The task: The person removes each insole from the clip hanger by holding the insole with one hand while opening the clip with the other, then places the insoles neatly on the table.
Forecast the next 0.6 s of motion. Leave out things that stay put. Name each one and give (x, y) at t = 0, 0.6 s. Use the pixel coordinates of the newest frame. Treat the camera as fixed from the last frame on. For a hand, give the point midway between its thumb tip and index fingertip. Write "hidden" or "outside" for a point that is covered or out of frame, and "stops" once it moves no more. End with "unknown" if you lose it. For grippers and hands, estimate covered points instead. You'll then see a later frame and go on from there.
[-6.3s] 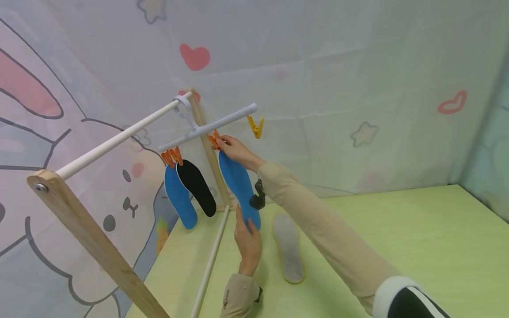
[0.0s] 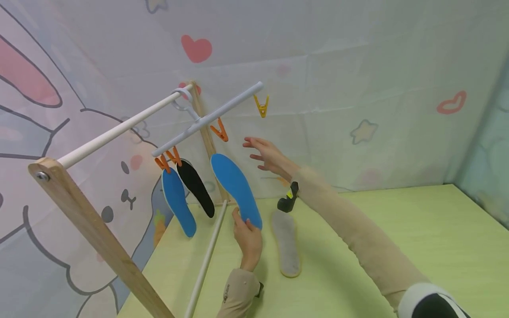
right hand: (246, 141) (253, 149)

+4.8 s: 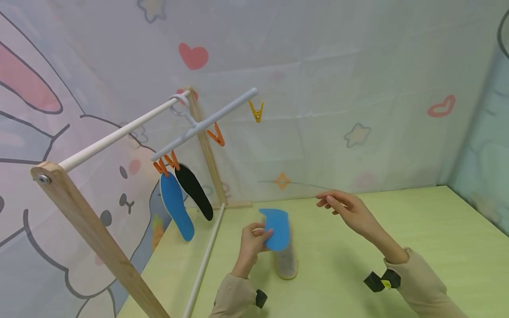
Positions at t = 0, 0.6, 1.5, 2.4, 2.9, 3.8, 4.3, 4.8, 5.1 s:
blue insole: (277, 229) (278, 230) (281, 235) (281, 240) (281, 242) (282, 246) stops
left hand: (268, 224) (269, 225) (272, 234) (274, 244) (272, 245) (270, 249) (268, 242) (262, 226) (253, 218)
right hand: (316, 196) (319, 202) (316, 208) (318, 210) (318, 212) (317, 216) (317, 217) (316, 218) (313, 219)

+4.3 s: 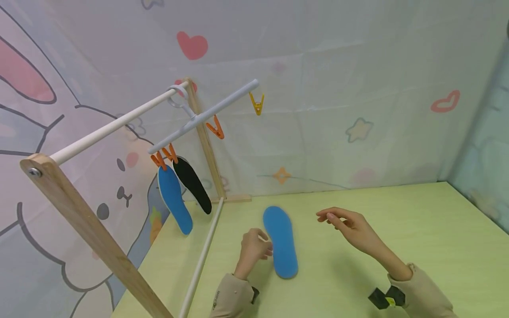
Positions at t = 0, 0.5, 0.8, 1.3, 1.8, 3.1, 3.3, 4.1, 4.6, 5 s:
left hand: (267, 237) (261, 221) (252, 213) (234, 198) (219, 195) (188, 173) (185, 170) (187, 171) (188, 181) (189, 187)
right hand: (317, 212) (316, 214) (313, 215) (308, 219) (298, 218) (274, 217) (271, 218) (260, 214) (244, 205) (232, 200)

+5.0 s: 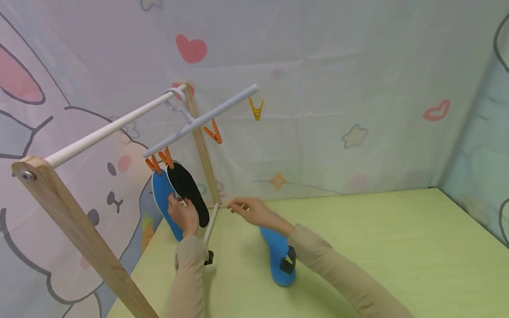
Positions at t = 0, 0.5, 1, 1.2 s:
black insole: (189, 192) (191, 198) (194, 201) (196, 203)
left hand: (184, 192) (190, 198) (191, 201) (192, 203)
right hand: (229, 205) (221, 191) (213, 182) (208, 179)

